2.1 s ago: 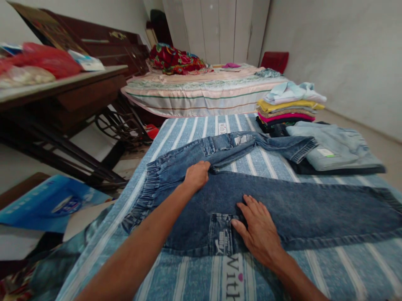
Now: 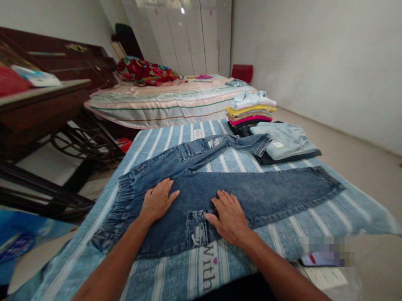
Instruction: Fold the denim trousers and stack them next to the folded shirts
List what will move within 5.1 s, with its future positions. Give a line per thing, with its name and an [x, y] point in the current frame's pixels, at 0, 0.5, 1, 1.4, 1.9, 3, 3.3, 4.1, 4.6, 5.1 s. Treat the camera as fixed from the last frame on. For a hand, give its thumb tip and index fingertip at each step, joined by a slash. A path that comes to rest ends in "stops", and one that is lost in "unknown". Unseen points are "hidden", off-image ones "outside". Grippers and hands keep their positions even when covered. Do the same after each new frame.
left hand: [176, 192]/[173, 183] [176, 195]/[174, 183] [181, 201]/[180, 189] [220, 213]/[217, 193] [226, 240]/[214, 199] [224, 238]/[223, 205] [227, 238]/[224, 205] [239, 219]/[238, 204] stops
right hand: [207, 214]/[212, 201] [207, 215]/[212, 201] [208, 215]/[213, 202] [212, 212]/[212, 199] [217, 210]/[214, 200] [212, 211]/[214, 198] [213, 211]/[213, 199] [243, 207]/[236, 197] [246, 228]/[249, 205] [258, 206]/[259, 191]

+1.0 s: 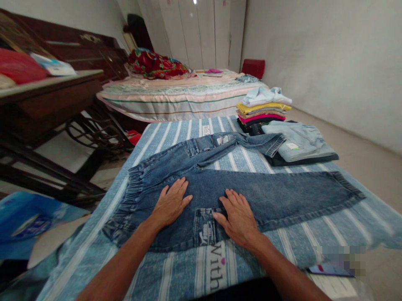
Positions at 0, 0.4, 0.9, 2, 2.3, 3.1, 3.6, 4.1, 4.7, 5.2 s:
left hand: [188, 197]/[187, 184] [228, 212]/[226, 191] [233, 240]/[222, 197] [230, 237]/[231, 204] [234, 238]/[231, 204] [248, 220]/[246, 204] [248, 220]/[247, 202] [247, 220]/[246, 201] [246, 218]/[246, 202] [250, 216]/[248, 201]
right hand: [215, 213]/[220, 199] [220, 210]/[220, 197] [225, 208]/[221, 198] [220, 209]/[221, 196] [221, 209]/[221, 197] [254, 208]/[246, 197] [254, 229]/[258, 205] [267, 208]/[269, 192] [260, 191]/[257, 179] [272, 189]/[269, 177]

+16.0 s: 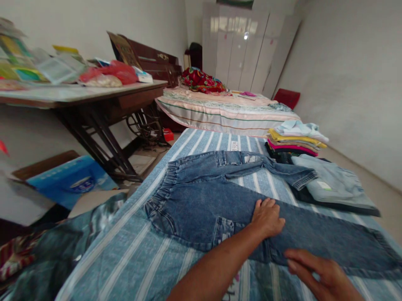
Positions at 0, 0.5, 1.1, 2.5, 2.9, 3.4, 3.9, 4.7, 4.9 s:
left hand: [286, 219]/[280, 209] [218, 188]/[219, 187] [207, 193]/[211, 186] [209, 193]/[212, 184] [210, 195]/[212, 186] [210, 194]/[212, 186] [210, 194]/[212, 186] [212, 178]/[214, 181] [212, 177]/[216, 179]

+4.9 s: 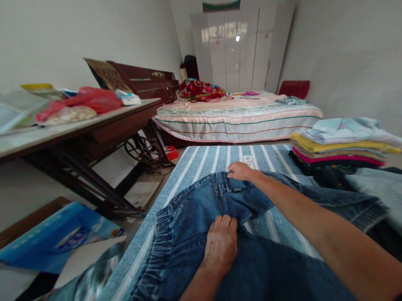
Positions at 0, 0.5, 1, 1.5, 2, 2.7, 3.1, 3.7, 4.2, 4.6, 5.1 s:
left hand: [231, 227]/[236, 228] [233, 227]/[239, 217] [234, 227]/[234, 209] [235, 227]/[233, 209] [236, 223]/[228, 206] [236, 225]/[229, 207] [239, 225]/[230, 208] [241, 224]/[230, 208] [241, 225]/[231, 208] [240, 224]/[229, 207] [240, 223]/[226, 206]
right hand: [228, 175]/[230, 174] [225, 171]/[226, 171] [218, 169]/[217, 168] [203, 179]/[205, 175] [226, 176]/[225, 174] [200, 175]/[203, 177] [206, 193]/[212, 190] [206, 197]/[211, 200] [203, 192]/[204, 197] [204, 194]/[204, 198] [238, 206]/[223, 193]

